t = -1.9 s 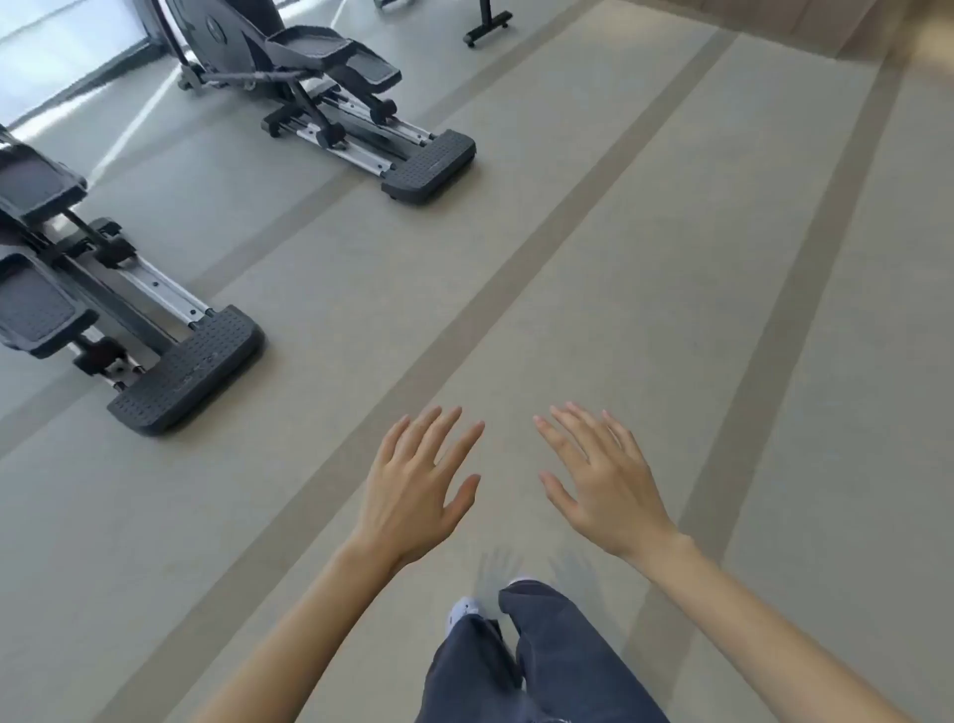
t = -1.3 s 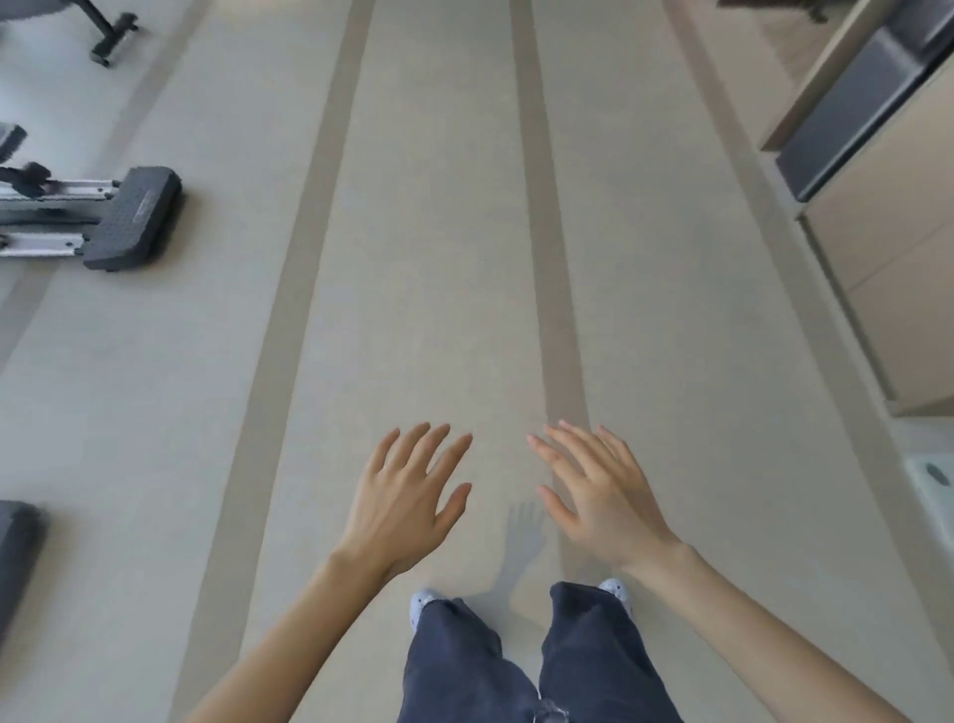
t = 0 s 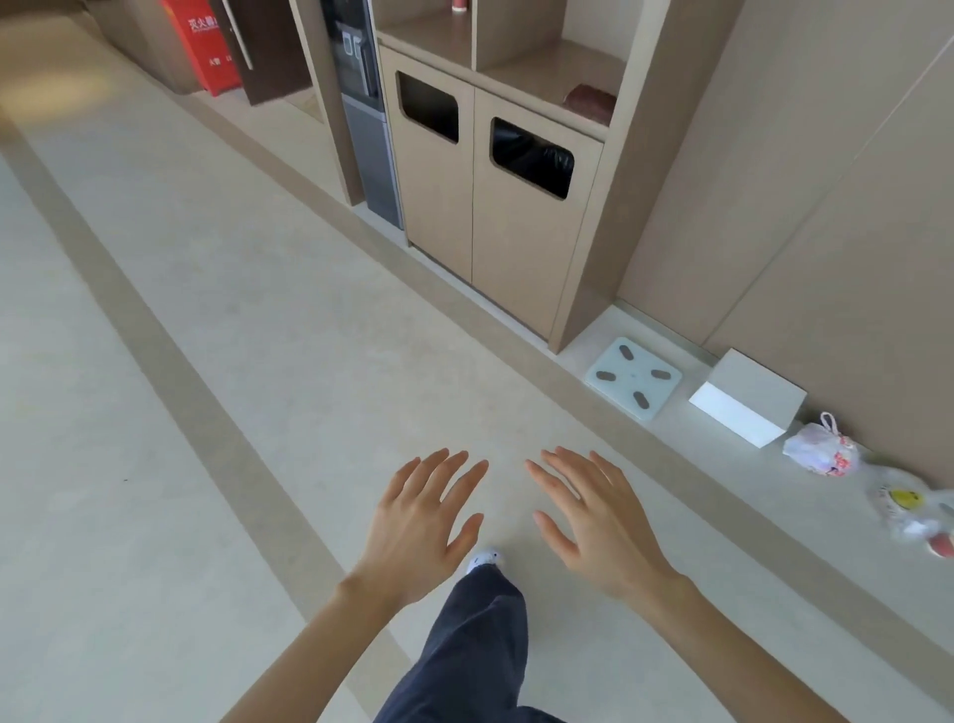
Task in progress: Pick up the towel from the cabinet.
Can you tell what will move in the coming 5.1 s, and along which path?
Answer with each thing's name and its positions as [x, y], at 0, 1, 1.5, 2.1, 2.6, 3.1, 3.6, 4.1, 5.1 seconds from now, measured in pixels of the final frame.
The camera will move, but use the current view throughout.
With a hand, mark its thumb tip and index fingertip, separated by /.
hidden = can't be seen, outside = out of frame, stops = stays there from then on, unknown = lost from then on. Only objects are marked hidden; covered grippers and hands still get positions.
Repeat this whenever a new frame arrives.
folded brown towel: [590, 103] [590, 103] [590, 103] [590, 103] [590, 103] [590, 103] [590, 103] [563, 102] [542, 92]
left hand: [476, 514]/[478, 473] [681, 288]/[664, 269] [667, 234]/[655, 214] [570, 127]/[569, 112] [542, 119]/[545, 102] [549, 101]/[556, 88] [543, 98]/[556, 95] [530, 93]/[548, 90] [516, 87]/[527, 76]
right hand: [534, 506]/[530, 470] [719, 256]/[695, 250] [698, 221]/[685, 198] [599, 132]/[598, 109] [571, 110]/[573, 91] [576, 103]/[592, 87] [560, 88]/[579, 101] [551, 91]/[571, 85] [529, 81]/[545, 82]

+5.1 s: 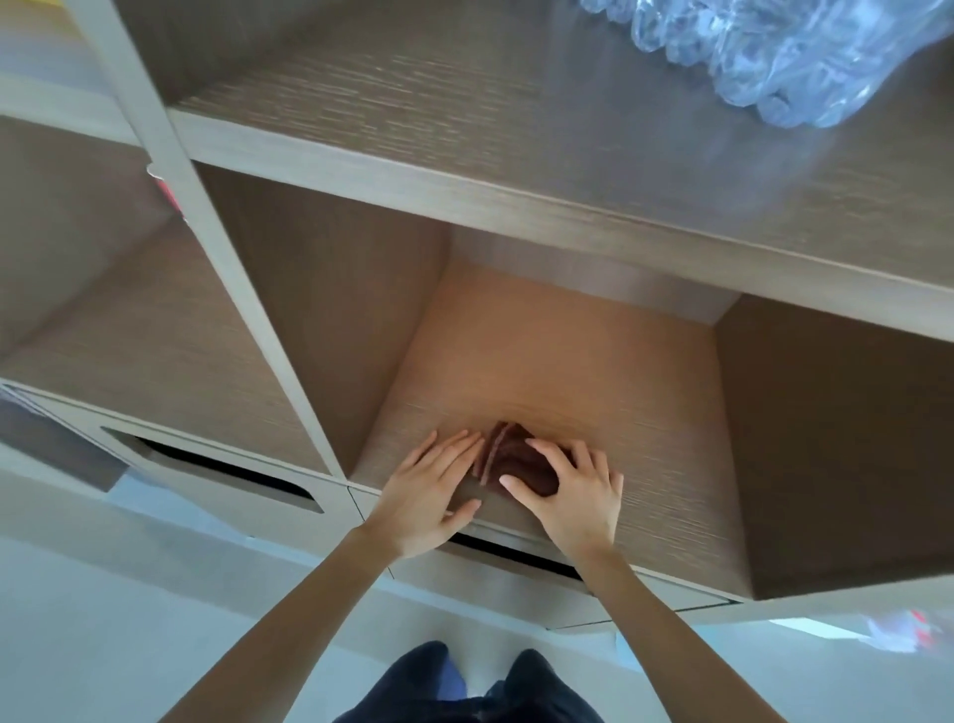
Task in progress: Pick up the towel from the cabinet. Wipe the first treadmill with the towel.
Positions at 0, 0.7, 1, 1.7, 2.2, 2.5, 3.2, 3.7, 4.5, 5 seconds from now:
folded brown towel: [523, 464] [629, 612] outside hidden hidden hidden hidden hidden hidden hidden
left hand: [478, 498]/[478, 443] [533, 566]/[557, 518] outside/[704, 687] outside unknown
right hand: [502, 478]/[530, 453] [616, 615]/[651, 598] outside unknown

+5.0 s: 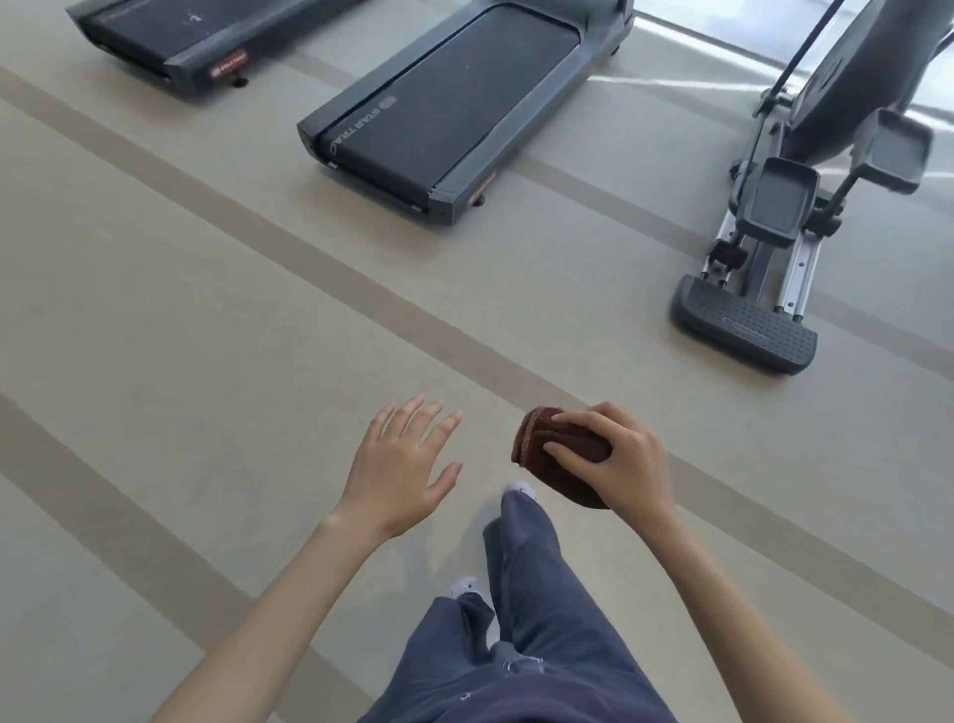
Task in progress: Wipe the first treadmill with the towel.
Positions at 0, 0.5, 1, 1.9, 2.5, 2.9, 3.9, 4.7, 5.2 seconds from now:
folded brown towel: [563, 455] [525, 231] [518, 132] [506, 5] outside outside [446, 58] [435, 151] [424, 153]
left hand: [455, 460]/[448, 423] [441, 241]/[435, 227] [447, 139]/[441, 131] [454, 18]/[449, 16] outside outside [442, 81]/[428, 81] [436, 171]/[423, 169] [435, 174]/[421, 175]
right hand: [549, 445]/[556, 423] [514, 224]/[518, 209] [509, 127]/[513, 116] [498, 5]/outside outside outside [444, 60]/[438, 59] [437, 156]/[430, 150] [428, 156]/[421, 152]

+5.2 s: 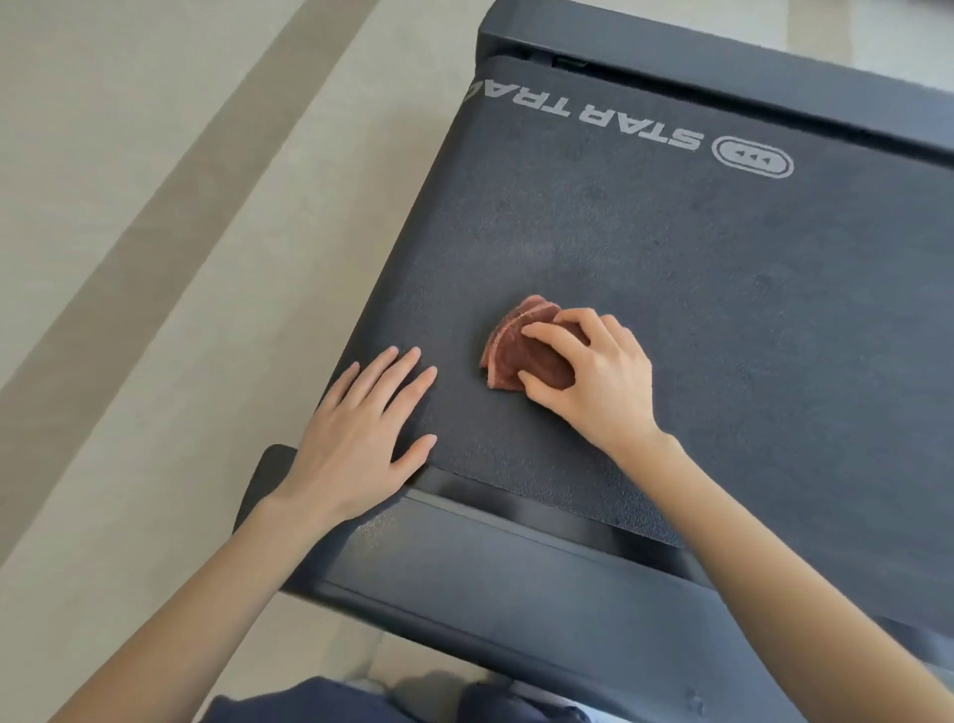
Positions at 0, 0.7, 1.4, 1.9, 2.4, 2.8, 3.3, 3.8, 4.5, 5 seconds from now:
folded brown towel: [532, 347] [410, 345] [465, 237] [793, 464] [790, 658] [691, 646] [633, 452] [679, 417] [698, 413] [746, 316]
left hand: [429, 431]/[425, 372] [358, 461]/[329, 402] [381, 463]/[366, 400] [542, 467]/[537, 401] [581, 496]/[595, 441] [569, 493]/[588, 446] [553, 477]/[549, 412] [574, 429]/[569, 371] [573, 430]/[570, 373] [622, 441]/[620, 382]
right hand: [525, 369]/[533, 333] [403, 363]/[414, 332] [454, 248]/[473, 218] [767, 479]/[800, 449] [764, 664]/[785, 620] [676, 669]/[695, 622] [611, 462]/[639, 432] [661, 432]/[688, 406] [685, 428]/[699, 393] [731, 325]/[750, 300]

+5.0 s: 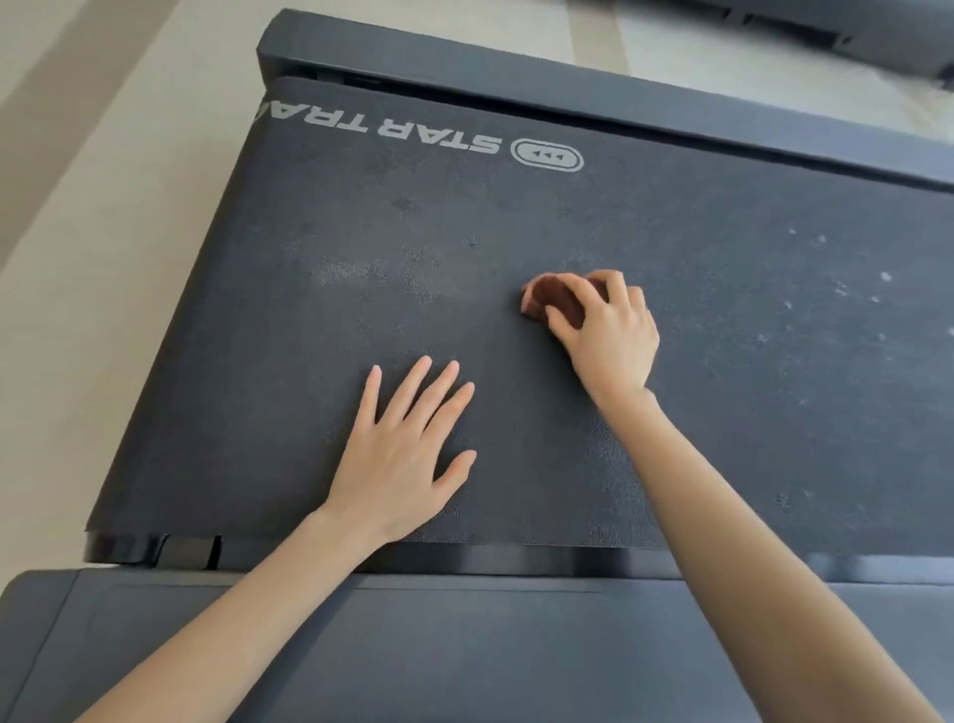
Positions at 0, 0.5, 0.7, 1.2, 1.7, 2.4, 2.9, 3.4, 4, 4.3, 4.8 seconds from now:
folded brown towel: [563, 301] [606, 426] [634, 321] [631, 482] [684, 414] [684, 357] [933, 402] [851, 483] [820, 385] [845, 444] outside
left hand: [467, 451]/[460, 390] [529, 468]/[523, 405] [527, 467]/[521, 404] [527, 471]/[520, 406] [532, 466]/[521, 406] [619, 448]/[606, 391] [625, 433]/[611, 381] [745, 467]/[740, 413] [744, 467]/[745, 414] [747, 473]/[745, 415] [769, 505]/[764, 442]
right hand: [552, 312]/[563, 286] [593, 434]/[604, 402] [620, 327]/[637, 303] [620, 497]/[633, 458] [665, 418]/[687, 389] [670, 368]/[688, 345] [917, 404]/[945, 381] [837, 500]/[848, 462] [813, 387]/[823, 363] [837, 456]/[845, 420] outside

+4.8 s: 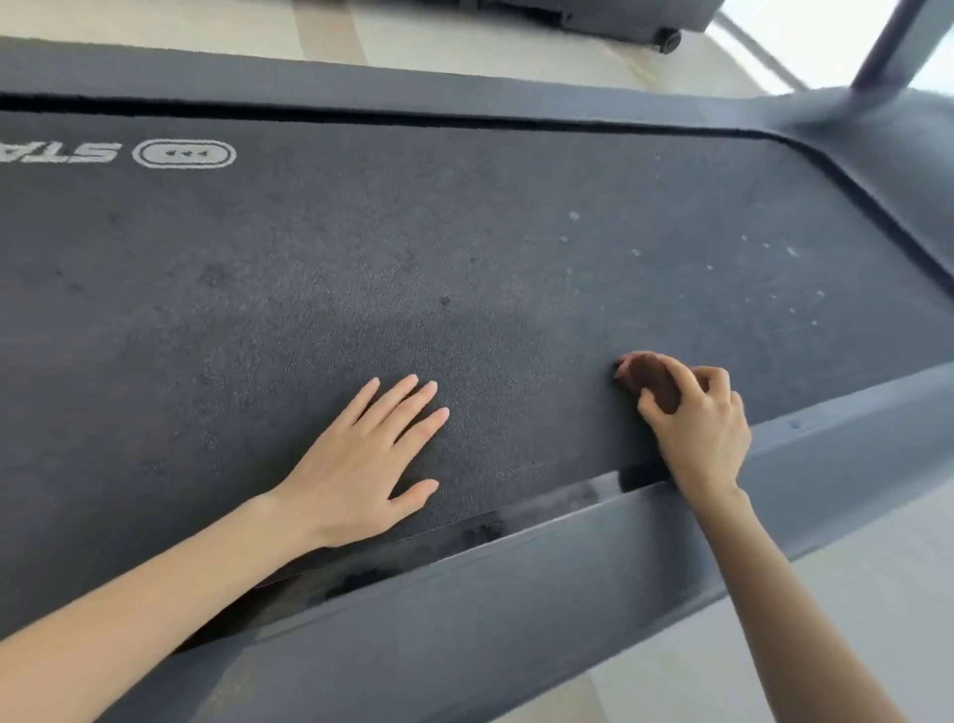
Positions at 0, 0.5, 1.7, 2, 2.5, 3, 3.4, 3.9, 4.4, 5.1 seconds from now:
folded brown towel: [657, 382] [590, 435] [629, 412] [636, 373] [646, 269] [693, 411] [757, 341] [687, 487] [750, 412] [749, 488]
left hand: [437, 477]/[442, 409] [512, 425]/[510, 362] [583, 412]/[584, 368] [587, 410]/[581, 371] [588, 404]/[589, 360] [592, 401]/[589, 355] [596, 401]/[584, 358] [589, 404]/[585, 359] [659, 397]/[649, 354] [661, 393]/[650, 352]
right hand: [649, 395]/[664, 365] [574, 459]/[590, 420] [616, 425]/[637, 397] [622, 377]/[639, 356] [638, 272]/[650, 254] [695, 423]/[684, 394] [751, 346]/[757, 322] [687, 507]/[678, 470] [751, 415]/[745, 389] [745, 502]/[738, 462]

